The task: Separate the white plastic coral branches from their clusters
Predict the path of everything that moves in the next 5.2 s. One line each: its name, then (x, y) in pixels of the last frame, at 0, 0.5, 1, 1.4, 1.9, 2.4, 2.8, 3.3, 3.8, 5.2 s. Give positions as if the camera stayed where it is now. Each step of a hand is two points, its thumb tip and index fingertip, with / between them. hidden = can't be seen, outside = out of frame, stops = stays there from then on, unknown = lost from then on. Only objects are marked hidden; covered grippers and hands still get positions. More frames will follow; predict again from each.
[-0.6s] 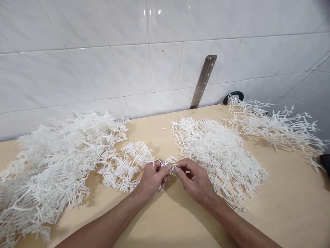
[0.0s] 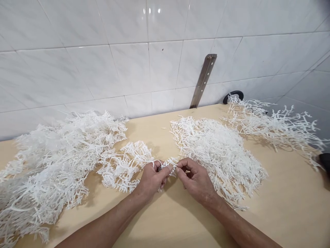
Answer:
right hand: (177, 168)/(178, 172) (178, 168)/(178, 172) (192, 158)/(192, 160) (182, 165)/(177, 164) (180, 167)/(177, 167) (179, 167)/(176, 167) (181, 168)/(177, 167) (181, 168)/(179, 171) (200, 155)/(201, 156) (177, 173)/(176, 176)

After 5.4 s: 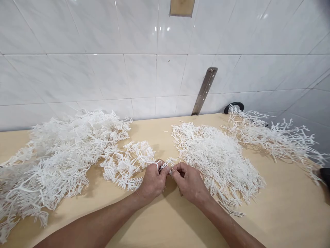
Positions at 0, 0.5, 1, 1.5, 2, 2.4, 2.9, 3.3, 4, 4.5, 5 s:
left hand: (172, 164)/(163, 173) (171, 161)/(167, 172) (172, 163)/(165, 172) (171, 163)/(163, 171) (172, 163)/(164, 173) (173, 163)/(162, 172) (169, 159)/(165, 169) (172, 161)/(164, 171) (172, 161)/(164, 170) (172, 164)/(167, 171) (176, 170)/(168, 173)
right hand: (174, 171)/(173, 176) (190, 162)/(190, 163) (172, 167)/(171, 170) (171, 168)/(171, 172) (171, 169)/(173, 175) (172, 177)/(171, 181) (186, 167)/(185, 168) (174, 169)/(174, 168) (171, 173)/(169, 179) (190, 160)/(189, 162) (182, 162)/(181, 157)

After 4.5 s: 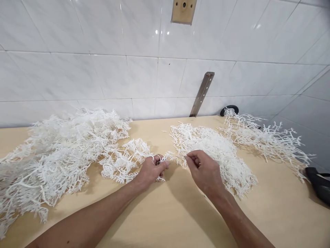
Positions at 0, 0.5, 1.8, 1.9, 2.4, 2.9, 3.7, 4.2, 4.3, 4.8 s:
left hand: (171, 161)/(166, 168) (175, 167)/(167, 170) (170, 161)/(165, 165) (169, 160)/(164, 165) (169, 162)/(161, 167) (172, 168)/(167, 167) (168, 161)/(166, 170) (173, 167)/(168, 166) (174, 164)/(167, 167) (171, 159)/(164, 163)
right hand: (189, 158)/(188, 160) (181, 159)/(179, 156) (176, 162)/(177, 165) (175, 164)/(177, 167) (177, 164)/(177, 167) (170, 168)/(172, 167) (175, 167)/(172, 167) (175, 161)/(175, 168) (174, 162)/(174, 168) (175, 161)/(173, 162)

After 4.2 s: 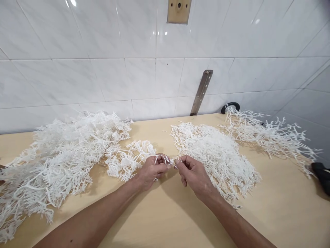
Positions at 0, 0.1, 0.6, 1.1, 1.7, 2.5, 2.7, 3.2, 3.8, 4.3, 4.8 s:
left hand: (174, 166)/(169, 165) (175, 163)/(168, 166) (172, 158)/(165, 163) (171, 158)/(163, 166) (171, 158)/(163, 166) (170, 160)/(162, 169) (171, 159)/(164, 168) stops
right hand: (176, 160)/(176, 168) (175, 161)/(175, 167) (176, 161)/(174, 162) (176, 160)/(176, 169) (177, 162)/(177, 165) (189, 160)/(190, 165) (189, 155)/(191, 156) (176, 164)/(175, 170) (175, 167)/(175, 173) (176, 168)/(176, 171) (184, 158)/(183, 160)

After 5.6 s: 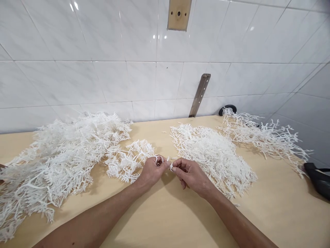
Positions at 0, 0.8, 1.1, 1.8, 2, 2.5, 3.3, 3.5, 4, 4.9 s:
small white plastic coral cluster: (166, 162) (165, 162) (166, 162) (170, 167) (170, 167) (166, 163) stops
left hand: (171, 162)/(167, 168) (171, 161)/(166, 168) (171, 163)/(167, 169) (174, 167)/(170, 173) (176, 168)/(171, 174) (172, 161)/(166, 168) (169, 161)/(166, 167) (169, 160)/(166, 167) (169, 161)/(165, 167) (171, 159)/(165, 166)
right hand: (173, 168)/(173, 170) (174, 163)/(174, 167) (175, 166)/(174, 169) (179, 173)/(181, 177) (180, 174)/(180, 177) (178, 167)/(175, 166) (171, 166)/(174, 173) (173, 165)/(175, 170) (175, 168)/(175, 171) (181, 160)/(180, 159)

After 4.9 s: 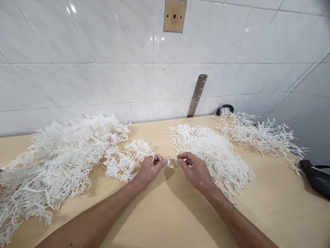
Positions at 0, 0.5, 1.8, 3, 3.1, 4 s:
right hand: (179, 160)/(178, 159) (171, 165)/(170, 167) (193, 157)/(190, 156) (174, 167)/(171, 170) (174, 168)/(172, 171) (173, 168)/(173, 172)

